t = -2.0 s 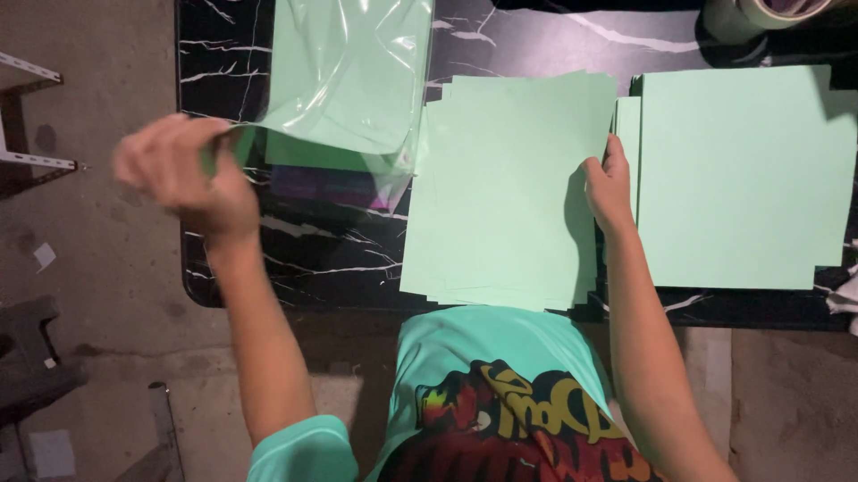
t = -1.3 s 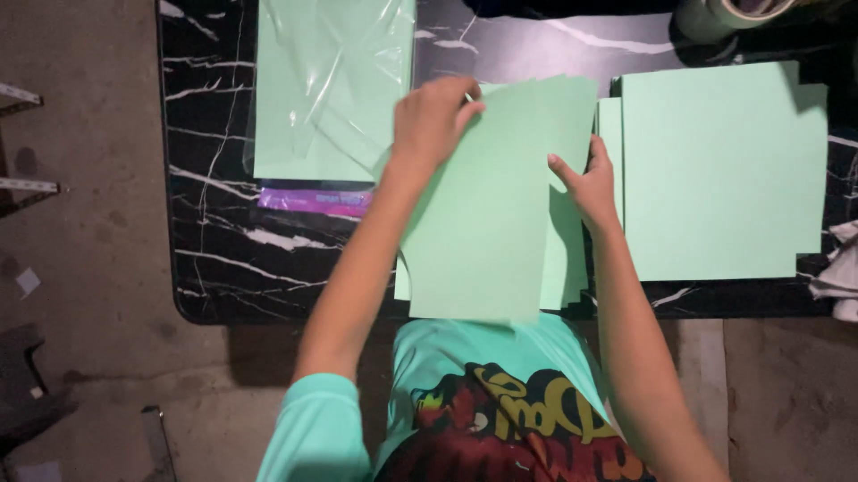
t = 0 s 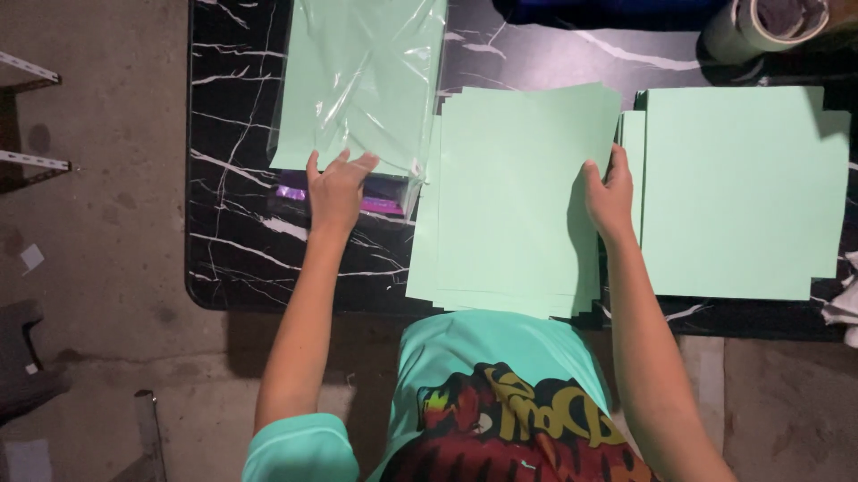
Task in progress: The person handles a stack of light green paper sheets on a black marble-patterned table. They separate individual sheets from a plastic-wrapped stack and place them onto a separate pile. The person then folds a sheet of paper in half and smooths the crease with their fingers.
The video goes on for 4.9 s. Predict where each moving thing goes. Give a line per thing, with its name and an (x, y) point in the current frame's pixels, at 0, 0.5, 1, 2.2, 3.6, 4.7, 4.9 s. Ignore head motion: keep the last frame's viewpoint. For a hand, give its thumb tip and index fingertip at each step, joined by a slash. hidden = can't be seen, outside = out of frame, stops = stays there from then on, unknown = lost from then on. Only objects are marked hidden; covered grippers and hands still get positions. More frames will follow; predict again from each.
light green paper sheet: (358, 80) (354, 85) (355, 87) (355, 94) (501, 225) (534, 206) (534, 206)
light green paper sheet: hidden hidden hidden hidden (359, 103) (337, 148) (332, 223)
left hand: (361, 177)/(374, 159) (353, 172)/(354, 167) (342, 169)/(336, 163) (362, 181)/(355, 172) (490, 158)/(517, 156) (255, 213)/(225, 206) (269, 193)/(166, 167)
right hand: (587, 161)/(595, 143) (587, 161)/(594, 144) (587, 161)/(595, 143) (589, 159)/(598, 140) (597, 154)/(601, 141) (582, 177)/(634, 124) (588, 176)/(637, 123)

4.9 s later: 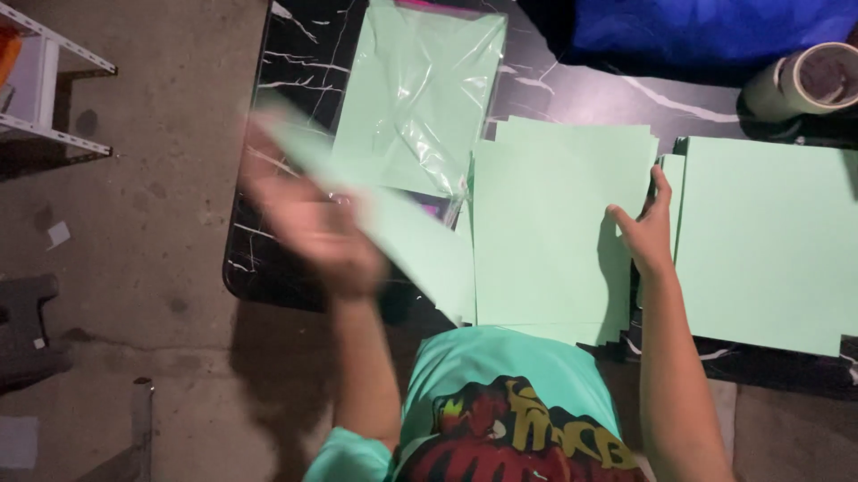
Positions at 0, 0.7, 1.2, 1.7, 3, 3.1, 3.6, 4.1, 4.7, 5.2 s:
light green paper sheet: (389, 221) (542, 234) (552, 232) (553, 215) (553, 215) (553, 215) hidden hidden hidden hidden
light green paper sheet: (416, 100) (416, 100) (416, 100) (416, 100) (383, 148) (365, 181) (526, 275) (551, 226) hidden hidden
loose stack of light green paper: (552, 233) (552, 233) (552, 233) (552, 233) (552, 233) (552, 233) (552, 233) (540, 234) (626, 198) (639, 154)
left hand: (335, 186)/(244, 151) (574, 302)/(640, 304) (520, 273)/(501, 226) (449, 230)/(465, 207) (331, 219)/(336, 214) (292, 245)/(300, 239) (514, 174)/(512, 164) (539, 166)/(530, 139) (522, 183)/(519, 152) (537, 190)/(528, 170)
right hand: (608, 210)/(658, 166) (620, 195)/(653, 161) (605, 211)/(649, 159) (608, 206)/(637, 167) (617, 202)/(635, 169) (617, 200)/(633, 167) (619, 203)/(634, 181) (606, 224)/(617, 212) (717, 239)/(730, 210) (712, 182)/(723, 162)

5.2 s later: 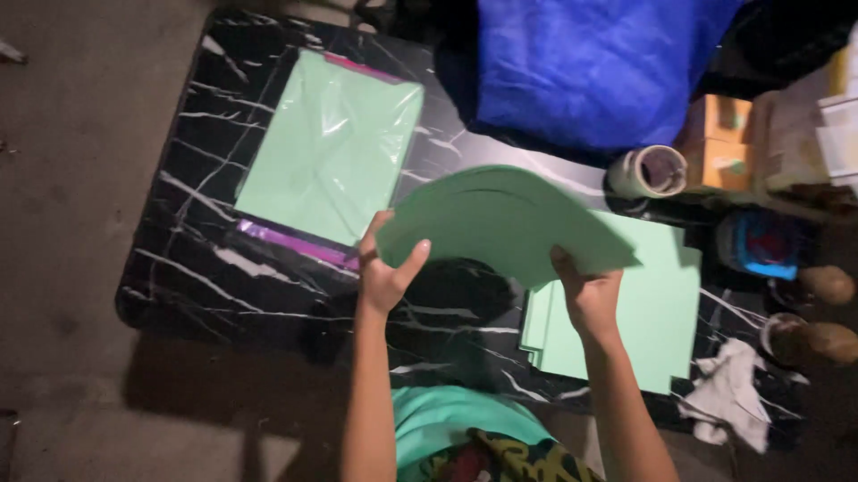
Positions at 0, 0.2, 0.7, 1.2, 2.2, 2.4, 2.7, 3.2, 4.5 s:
loose stack of light green paper: (503, 225) (496, 246) (483, 238) (497, 254) (490, 236) (500, 226) (505, 227) (484, 277) (453, 242)
left hand: (424, 248)/(417, 229) (421, 257)/(405, 233) (408, 239)/(386, 203) (364, 214)/(391, 202) (385, 219)/(412, 196) (422, 217)/(421, 200) (433, 240)/(416, 221) (434, 236)/(411, 188) (360, 175)/(322, 146)
right hand: (560, 255)/(568, 240) (554, 270)/(572, 242) (540, 288)/(560, 271) (545, 285)/(562, 272) (528, 278)/(551, 252) (526, 265)/(544, 248) (516, 267)/(534, 251) (601, 288)/(607, 262) (507, 270)/(521, 252)

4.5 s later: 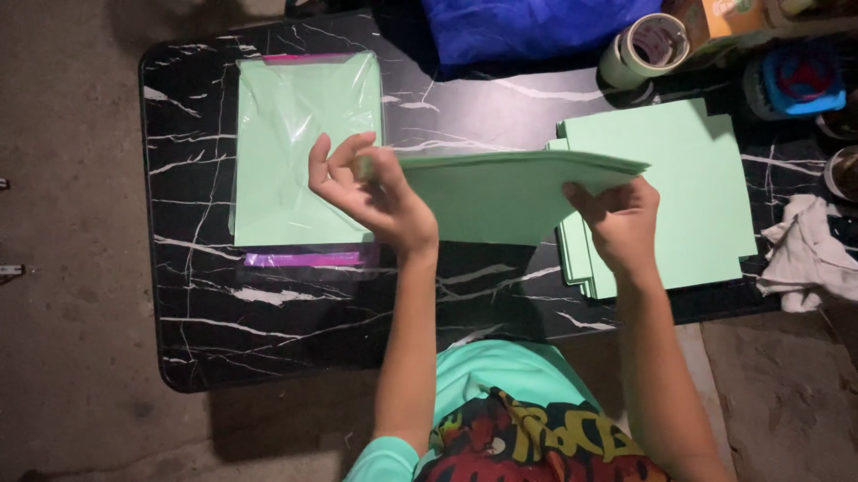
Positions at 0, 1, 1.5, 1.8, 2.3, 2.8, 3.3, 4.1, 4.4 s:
loose stack of light green paper: (499, 191) (527, 161) (546, 115) (523, 177) (495, 164) (524, 173) (525, 178) (533, 165) (529, 127)
left hand: (379, 156)/(331, 140) (446, 191)/(439, 173) (462, 199)/(459, 184) (458, 218)/(451, 209) (455, 222)/(448, 216) (458, 202)/(396, 172) (436, 142)/(371, 118) (456, 180)/(429, 163) (451, 174)/(440, 169)
right hand: (564, 196)/(573, 172) (584, 178)/(602, 161) (549, 191)/(555, 180) (531, 224)/(535, 216) (524, 233)/(526, 225) (551, 201)/(584, 174) (642, 149)/(646, 127) (543, 203)/(581, 161) (535, 196)/(547, 166)

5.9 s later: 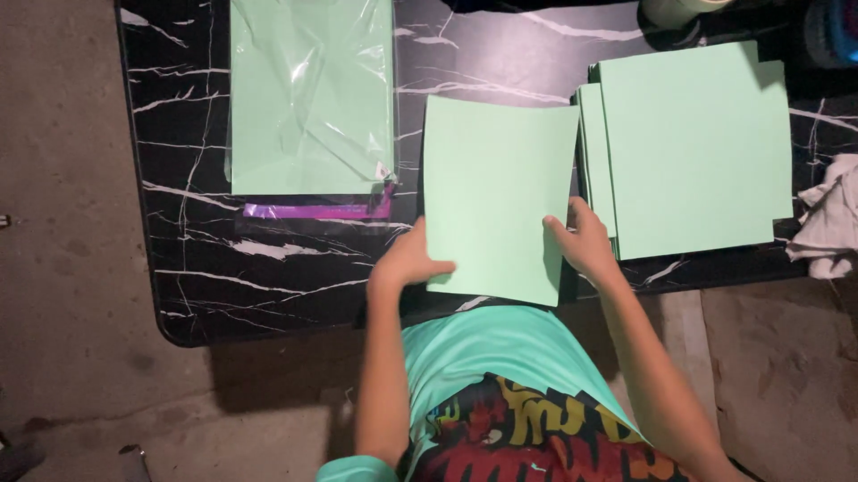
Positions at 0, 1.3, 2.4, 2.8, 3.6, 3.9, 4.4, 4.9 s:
left hand: (448, 261)/(434, 226) (455, 215)/(459, 193) (448, 184)/(429, 164) (437, 187)/(448, 164) (445, 176)/(432, 176) (444, 179)/(446, 167) (451, 184)/(440, 178) (444, 174)/(436, 160)
right hand: (549, 218)/(560, 210) (507, 205)/(498, 162) (513, 194)/(507, 161) (522, 174)/(502, 161) (511, 196)/(504, 179) (499, 184)/(481, 128) (514, 189)/(508, 172) (508, 180)/(507, 164)

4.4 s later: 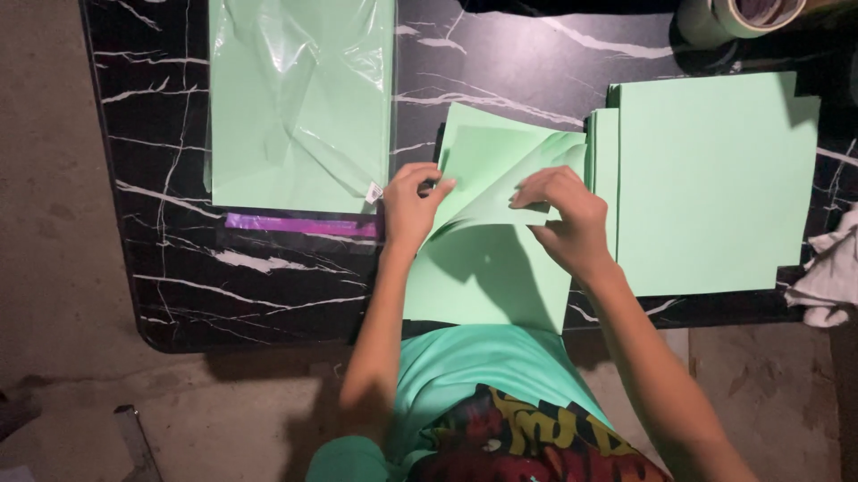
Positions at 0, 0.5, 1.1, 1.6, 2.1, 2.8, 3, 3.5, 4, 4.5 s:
left hand: (452, 184)/(441, 174) (445, 177)/(437, 158) (445, 201)/(460, 171) (450, 185)/(451, 168) (447, 179)/(445, 170) (465, 188)/(461, 169) (465, 177)/(434, 149) (461, 202)/(475, 175) (465, 178)/(457, 168) (459, 193)/(471, 162)
right hand: (523, 211)/(518, 199) (517, 201)/(518, 189) (499, 184)/(493, 144) (533, 211)/(524, 193) (544, 215)/(535, 203) (527, 172)/(525, 162) (537, 192)/(536, 183) (524, 201)/(512, 142) (541, 220)/(533, 201) (503, 181)/(515, 161)

